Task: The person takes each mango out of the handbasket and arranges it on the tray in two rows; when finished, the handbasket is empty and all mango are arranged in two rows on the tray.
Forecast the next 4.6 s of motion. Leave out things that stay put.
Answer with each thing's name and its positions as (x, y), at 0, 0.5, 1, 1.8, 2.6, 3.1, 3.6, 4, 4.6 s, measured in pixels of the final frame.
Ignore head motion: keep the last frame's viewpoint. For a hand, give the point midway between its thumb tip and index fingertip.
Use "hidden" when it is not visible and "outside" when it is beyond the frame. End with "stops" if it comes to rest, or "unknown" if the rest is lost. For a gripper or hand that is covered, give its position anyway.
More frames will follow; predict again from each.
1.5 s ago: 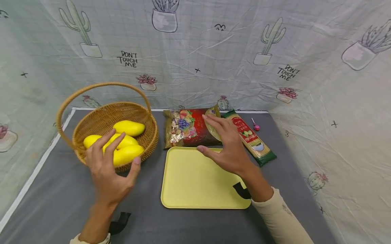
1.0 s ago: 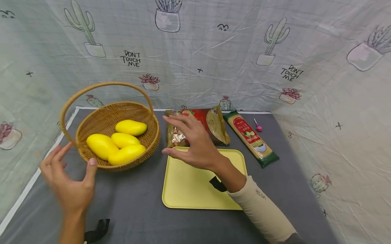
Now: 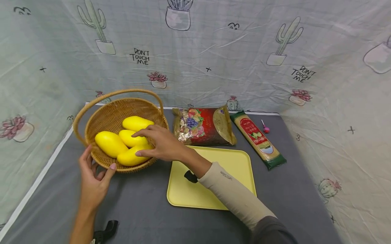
yellow mango: (134, 156) (135, 156) (133, 156) (137, 142) (186, 135) (192, 151) (191, 153) (190, 151) (194, 152)
right hand: (132, 146) (129, 154) (130, 155) (136, 140) (186, 135) (190, 149) (189, 149) (188, 144) (149, 135)

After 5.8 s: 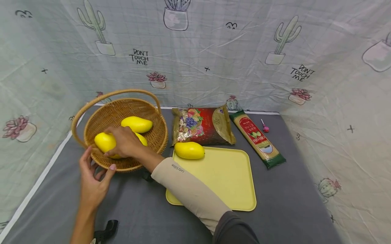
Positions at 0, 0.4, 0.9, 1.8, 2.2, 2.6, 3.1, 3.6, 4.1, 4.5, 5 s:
yellow mango: (110, 144) (110, 146) (110, 146) (132, 138) (152, 137) (180, 140) (203, 147) (223, 154) (227, 153) stops
right hand: (101, 143) (103, 144) (104, 144) (128, 137) (148, 135) (176, 139) (200, 146) (221, 153) (225, 153) (215, 145) (172, 135)

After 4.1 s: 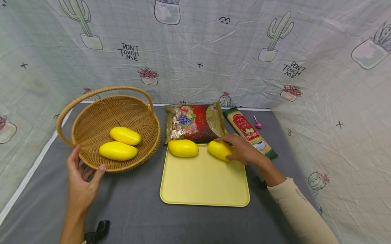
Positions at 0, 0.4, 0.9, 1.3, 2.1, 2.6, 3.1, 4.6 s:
yellow mango: (119, 151) (119, 151) (119, 151) (119, 151) (119, 151) (118, 153) (119, 155) (151, 142)
right hand: (219, 150) (210, 143) (165, 133) (133, 135) (104, 151) (109, 153) (110, 155) (145, 141)

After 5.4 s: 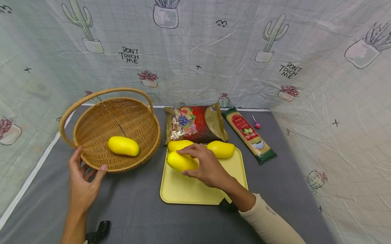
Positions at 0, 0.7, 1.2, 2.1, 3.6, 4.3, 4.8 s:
yellow mango: (183, 163) (180, 172) stops
yellow mango: (123, 146) (123, 146) (123, 146) (123, 146) (125, 145) (122, 148) (116, 146)
right hand: (178, 164) (174, 173) (172, 176) (155, 162) (109, 141) (115, 147) (110, 145)

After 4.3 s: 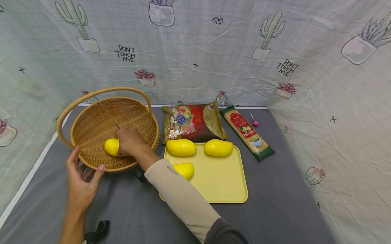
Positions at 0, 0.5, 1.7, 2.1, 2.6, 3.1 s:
yellow mango: (119, 148) (112, 146) (138, 142) (157, 146) (174, 153) (194, 158)
right hand: (113, 146) (107, 144) (135, 142) (154, 147) (171, 153) (191, 158)

